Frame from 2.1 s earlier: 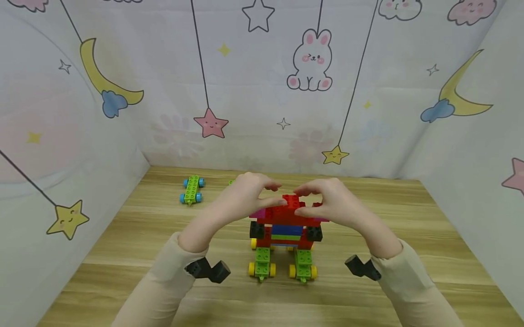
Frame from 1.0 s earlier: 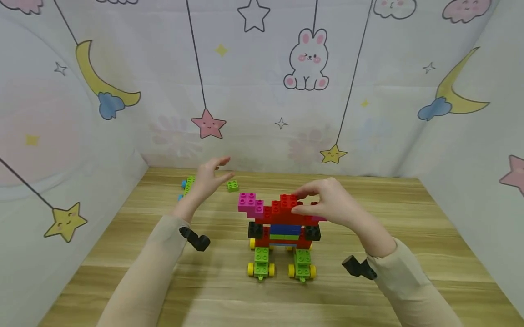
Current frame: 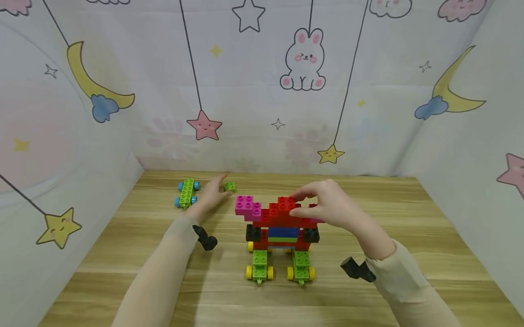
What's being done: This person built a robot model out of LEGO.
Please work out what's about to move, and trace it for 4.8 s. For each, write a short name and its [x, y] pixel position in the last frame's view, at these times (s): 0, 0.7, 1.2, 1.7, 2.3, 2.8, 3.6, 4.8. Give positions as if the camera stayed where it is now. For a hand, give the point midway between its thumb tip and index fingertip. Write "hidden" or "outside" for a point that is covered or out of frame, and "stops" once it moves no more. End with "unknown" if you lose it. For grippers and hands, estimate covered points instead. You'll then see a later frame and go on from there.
small lime green square brick: [229, 186] [230, 186] [230, 187] [226, 183] [238, 161] [255, 166] [282, 186] [287, 194]
left hand: [226, 182] [227, 183] [227, 186] [225, 182] [237, 162] [251, 168] [278, 189] [279, 194]
right hand: [285, 205] [285, 205] [285, 205] [285, 205] [285, 205] [285, 205] [291, 191] [288, 194]

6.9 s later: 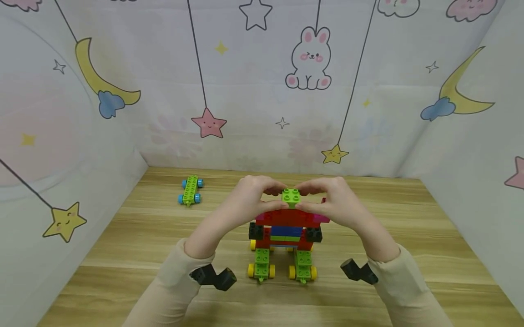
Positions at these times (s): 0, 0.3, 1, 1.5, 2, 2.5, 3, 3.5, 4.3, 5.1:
left hand: [283, 198] [283, 197] [284, 198] [283, 198] [279, 193] [248, 171] [204, 166] [187, 180] [187, 195] [186, 196]

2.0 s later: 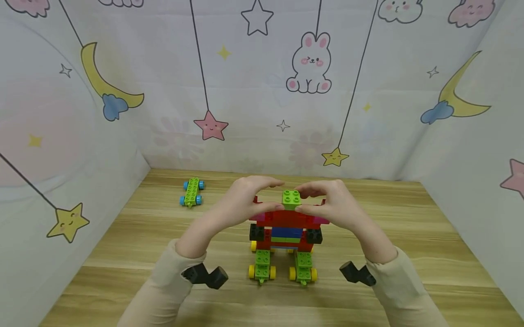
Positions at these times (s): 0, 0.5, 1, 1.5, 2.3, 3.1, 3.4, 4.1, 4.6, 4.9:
green car base with blue wheels: [192, 192] [192, 192] [192, 192] [192, 192] [192, 192] [193, 191] [193, 191] [195, 195] [199, 200] [202, 202]
left hand: [279, 195] [248, 173] [205, 168] [188, 182] [189, 196] [188, 197] [188, 198] [193, 203] [197, 207] [200, 209]

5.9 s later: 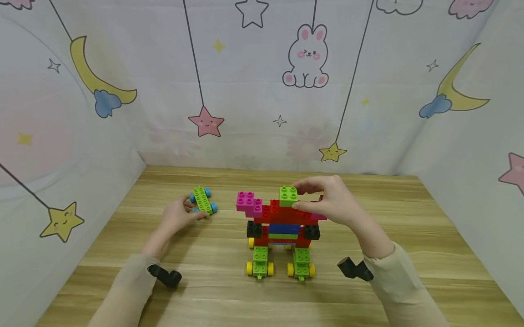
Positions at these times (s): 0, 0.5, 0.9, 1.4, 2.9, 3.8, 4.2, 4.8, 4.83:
left hand: [195, 201] [189, 182] [194, 183] [202, 192] [206, 194] [207, 204] stops

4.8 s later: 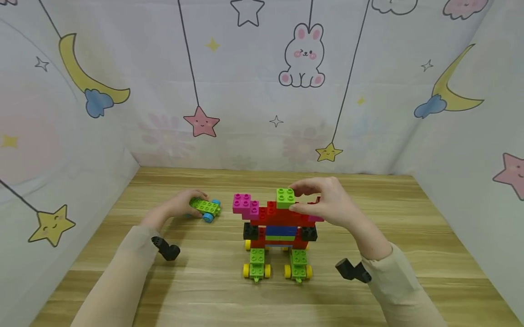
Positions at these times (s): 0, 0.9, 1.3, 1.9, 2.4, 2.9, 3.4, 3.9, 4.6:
green car base with blue wheels: [205, 208] [198, 187] [205, 166] [244, 155] [283, 174] [288, 183] [289, 186] [289, 188] [289, 190]
left hand: [203, 206] [197, 187] [204, 168] [244, 159] [281, 178] [286, 185] [285, 190] [284, 193] [283, 195]
right hand: [285, 198] [285, 198] [285, 198] [288, 179] [294, 175] [297, 184] [299, 186] [298, 189] [298, 191]

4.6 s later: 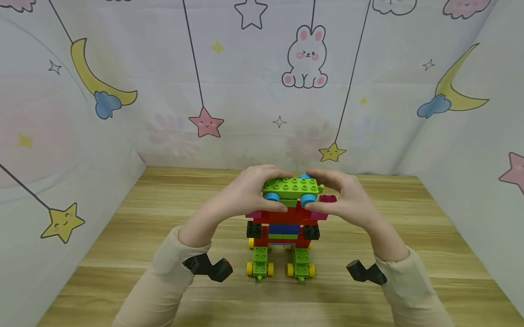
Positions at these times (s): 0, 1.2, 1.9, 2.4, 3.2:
left hand: [286, 193] [284, 195] [284, 195] [285, 194] [273, 182]
right hand: [301, 189] [300, 191] [300, 191] [300, 191] [309, 181]

